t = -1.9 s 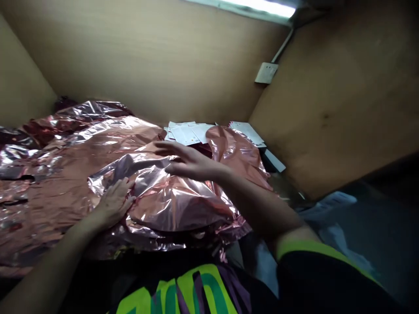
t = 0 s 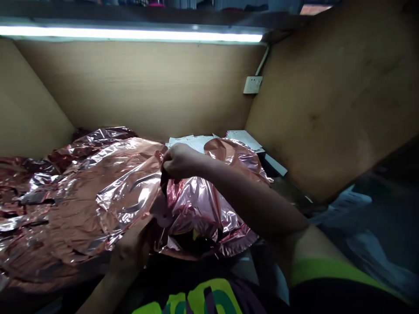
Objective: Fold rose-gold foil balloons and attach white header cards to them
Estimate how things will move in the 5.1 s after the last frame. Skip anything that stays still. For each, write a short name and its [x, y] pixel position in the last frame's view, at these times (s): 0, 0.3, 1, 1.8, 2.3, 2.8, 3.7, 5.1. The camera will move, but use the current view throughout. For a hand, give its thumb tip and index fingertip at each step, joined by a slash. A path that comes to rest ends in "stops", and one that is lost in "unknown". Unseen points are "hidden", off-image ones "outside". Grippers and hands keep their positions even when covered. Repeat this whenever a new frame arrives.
rose-gold foil balloon: [180, 214] [176, 206] [183, 198] [196, 218] [193, 202] [201, 203] [198, 204] [201, 203]
left hand: [151, 232]/[151, 211] [149, 234]/[152, 220] [156, 219]/[166, 212] [167, 230]/[176, 224] [163, 207]/[158, 196] [188, 229]/[192, 207] [173, 208]/[178, 207] [186, 214]/[199, 202]
right hand: [163, 163]/[165, 165] [153, 157]/[155, 159] [212, 182]/[203, 181] [224, 219]/[215, 216] [220, 199]/[223, 208] [219, 198]/[222, 198] [227, 198]/[226, 203] [220, 211]/[215, 196]

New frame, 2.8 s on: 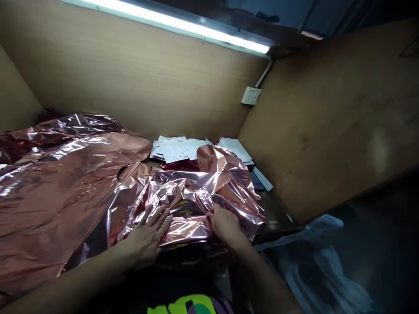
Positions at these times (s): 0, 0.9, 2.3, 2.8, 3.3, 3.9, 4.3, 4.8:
rose-gold foil balloon: [183, 214] [179, 217] [183, 215] [178, 215] [190, 212] [191, 210] [184, 215] [178, 214]
left hand: [165, 245]/[173, 218] [150, 222]/[156, 218] [164, 228]/[181, 213] [156, 217]/[147, 222] [175, 229]/[176, 207] [178, 231]/[178, 208] [181, 232]/[180, 208] [180, 233]/[174, 200]
right hand: [203, 211]/[207, 210] [212, 213]/[210, 217] [202, 226]/[200, 208] [202, 201]/[201, 200] unknown

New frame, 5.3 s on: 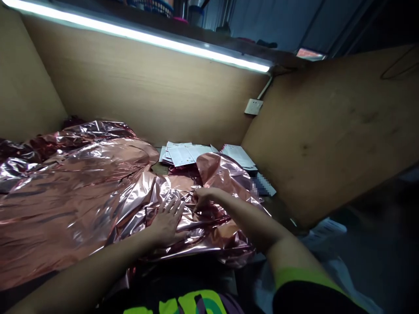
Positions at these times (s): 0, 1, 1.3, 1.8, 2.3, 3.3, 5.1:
rose-gold foil balloon: [185, 209] [187, 225] [181, 227] [184, 225] [179, 216] [188, 207] [243, 178]
left hand: [191, 234]/[185, 205] [181, 228]/[194, 215] [176, 239]/[184, 231] [172, 241]/[179, 233] [173, 219]/[170, 234] [180, 199]/[179, 203] [240, 151]/[236, 151]
right hand: [196, 217]/[198, 208] [192, 203]/[193, 206] [194, 251]/[182, 233] [192, 235]/[188, 235] [181, 241]/[180, 217] [196, 203]/[195, 208] [251, 173]/[241, 170]

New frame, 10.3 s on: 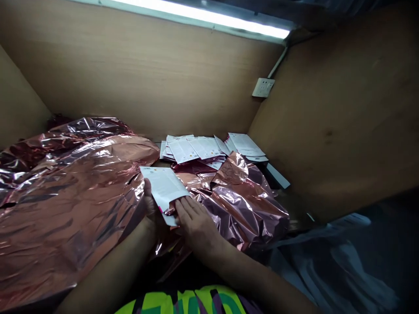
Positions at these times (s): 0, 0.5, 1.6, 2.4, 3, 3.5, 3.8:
white printed packaging pouch: [165, 192] hidden [188, 226] [189, 228] [189, 227] [190, 222] [184, 219]

